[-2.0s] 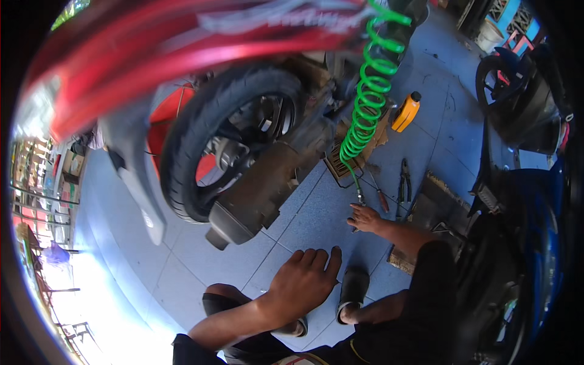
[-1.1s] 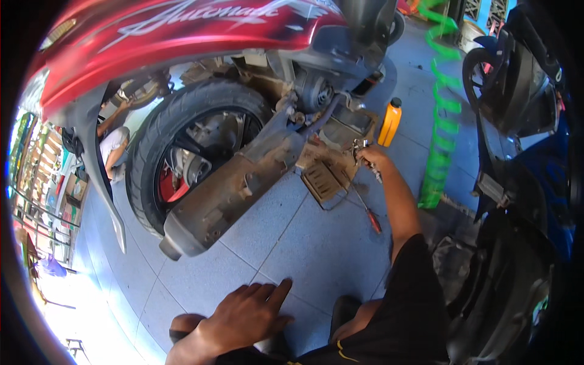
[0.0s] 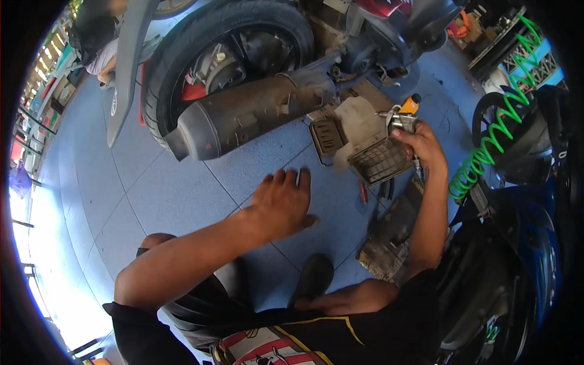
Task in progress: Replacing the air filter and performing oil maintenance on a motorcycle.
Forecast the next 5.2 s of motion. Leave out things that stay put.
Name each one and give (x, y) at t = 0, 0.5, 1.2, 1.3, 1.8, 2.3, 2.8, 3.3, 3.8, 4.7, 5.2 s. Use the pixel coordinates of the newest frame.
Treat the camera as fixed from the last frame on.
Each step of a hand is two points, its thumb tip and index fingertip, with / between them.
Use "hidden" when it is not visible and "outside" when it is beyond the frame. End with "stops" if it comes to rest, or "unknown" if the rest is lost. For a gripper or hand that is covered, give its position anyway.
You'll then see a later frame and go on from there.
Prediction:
metal air blow gun with green coiled hose: (401, 123) (311, 170) (350, 187) (357, 187) (350, 193) (344, 186) (327, 199) (330, 208) (340, 207) (339, 197) (347, 191)
dusty beige and black air filter: (372, 146) (284, 196) (297, 202) (301, 203) (294, 205) (300, 202) (291, 203) (293, 203) (300, 204) (300, 206) (310, 216)
left hand: (312, 222)/(302, 168) (289, 197)/(269, 177) (323, 214)/(299, 204) (329, 214)/(304, 203) (322, 213)/(291, 201) (324, 212)/(303, 204) (313, 208)/(295, 202) (315, 207)/(295, 201) (322, 208)/(302, 200) (325, 208)/(307, 202) (330, 201)/(324, 197)
right hand: (395, 130)/(398, 130) (310, 181)/(317, 183) (342, 193)/(350, 195) (350, 189)/(357, 185) (345, 202)/(353, 196) (336, 194)/(346, 188) (323, 209)/(331, 207) (325, 218)/(332, 213) (337, 218)/(341, 215) (334, 207)/(340, 206) (344, 201)/(355, 201)

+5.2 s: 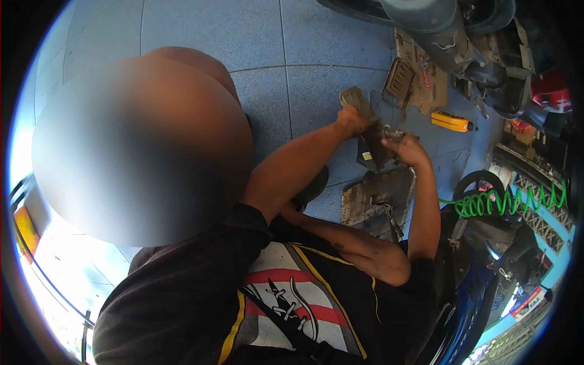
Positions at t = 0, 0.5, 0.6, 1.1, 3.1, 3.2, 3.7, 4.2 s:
metal air blow gun with green coiled hose: (393, 135) (392, 140) (383, 139) (395, 164) (394, 137) (399, 141) (382, 142) (376, 143)
dusty beige and black air filter: (368, 133) (372, 145) (364, 143) (369, 144) (366, 143) (369, 146) (364, 139) (364, 136)
left hand: (366, 128)/(360, 119) (377, 132)/(365, 128) (367, 128)/(357, 125) (369, 134)/(363, 127) (364, 140)/(355, 131) (366, 140)/(358, 130) (360, 137)/(350, 127) (353, 133)/(343, 126)
right hand: (386, 141)/(390, 147) (387, 143)/(391, 142) (375, 145)/(379, 147) (389, 172)/(398, 177) (384, 142)/(389, 153) (388, 143)/(392, 152) (372, 147)/(375, 152) (369, 149)/(373, 151)

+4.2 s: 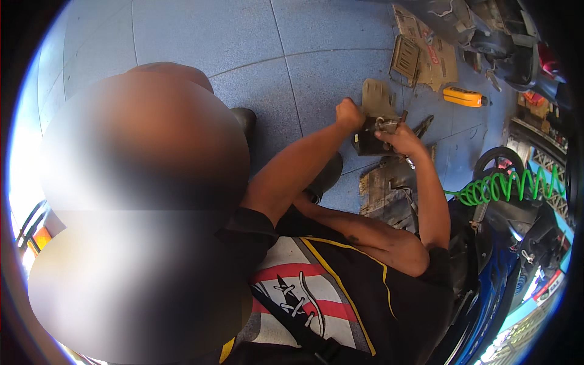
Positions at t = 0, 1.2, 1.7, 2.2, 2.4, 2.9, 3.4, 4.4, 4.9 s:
metal air blow gun with green coiled hose: (388, 125) (428, 119) (404, 132) (407, 119) (406, 123) (403, 138) (400, 138) (396, 139) (438, 121)
dusty beige and black air filter: (375, 119) (400, 107) (392, 118) (390, 114) (391, 116) (387, 123) (379, 127) (381, 124) (390, 123)
left hand: (363, 117)/(353, 111) (386, 127)/(391, 123) (376, 143)/(376, 141) (379, 146)/(376, 145) (381, 149)/(377, 147) (370, 151)/(372, 148) (363, 157)/(364, 153) (359, 155)/(365, 150) (385, 148)/(388, 142)
right hand: (381, 132)/(386, 134) (414, 124)/(418, 128) (396, 135)/(403, 143) (395, 120)/(397, 127) (395, 124)/(397, 131) (390, 144)/(397, 149) (389, 143)/(394, 150) (384, 146)/(390, 150) (428, 122)/(433, 121)

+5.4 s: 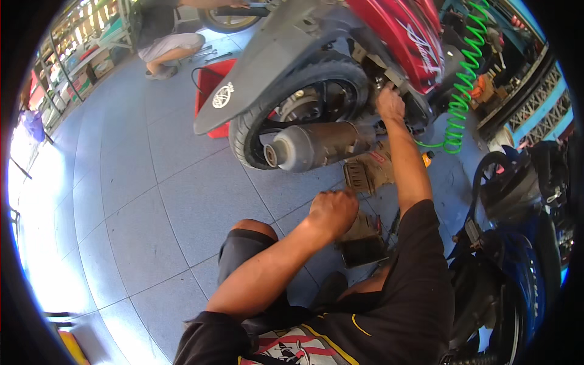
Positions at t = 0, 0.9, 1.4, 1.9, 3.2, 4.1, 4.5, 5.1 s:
metal air blow gun with green coiled hose: (385, 86) (390, 103) (388, 105) (390, 116) (314, 222) stops
small dark rag: hidden hidden hidden hidden hidden (377, 172) (371, 173) (352, 299)
left hand: (352, 210)/(349, 196) (352, 211)/(345, 193) (354, 215)/(348, 195) (350, 216)/(346, 191) (343, 223)/(345, 195) (336, 222)/(340, 195) (349, 231)/(360, 200) (222, 340)/(233, 297)
right hand: (381, 92)/(390, 88) (383, 104)/(393, 105) (380, 108)/(390, 109) (383, 121)/(389, 123) (369, 130)/(374, 128) (372, 170)/(378, 168) (363, 174)/(371, 172) (307, 338)/(298, 345)

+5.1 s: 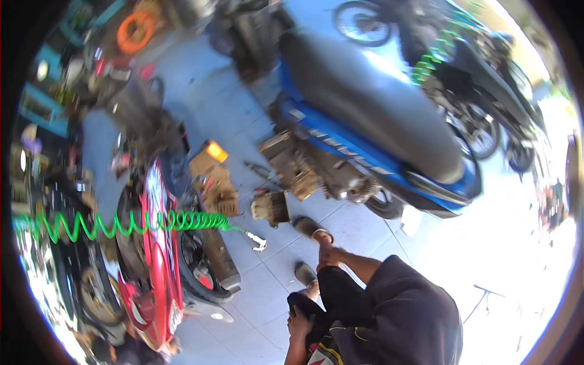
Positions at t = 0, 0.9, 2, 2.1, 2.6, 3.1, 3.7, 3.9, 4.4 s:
small dark rag: (299, 233) (453, 266) (513, 183) (518, 159) hidden hidden hidden hidden (440, 21)
left hand: (313, 315)/(296, 309) (429, 240)/(428, 227) (497, 97)/(494, 95) (496, 98)/(494, 96) (489, 67)/(484, 61) (467, 30)/(458, 24) (432, 3)/outside stops
right hand: (326, 251)/(333, 251) (451, 264)/(449, 265) (511, 185)/(511, 185) (515, 157)/(515, 159) (495, 128)/(494, 130) (473, 61)/(473, 62) (453, 18)/(455, 19) (454, 17)/(456, 19) (440, 21)/(440, 23)

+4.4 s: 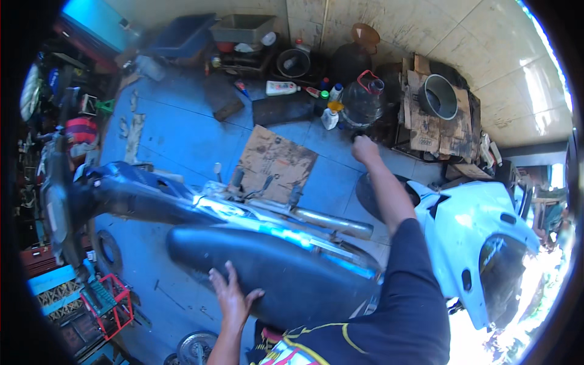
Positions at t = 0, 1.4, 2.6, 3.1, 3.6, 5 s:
yellow long-spout funnel: (336, 107) (355, 93) outside outside outside outside
left hand: (263, 293)/(228, 263) (268, 294)/(235, 262) outside outside/(381, 364) (402, 357)/(407, 352) outside
right hand: (357, 145)/(360, 145) (359, 107)/(361, 91) outside outside outside outside

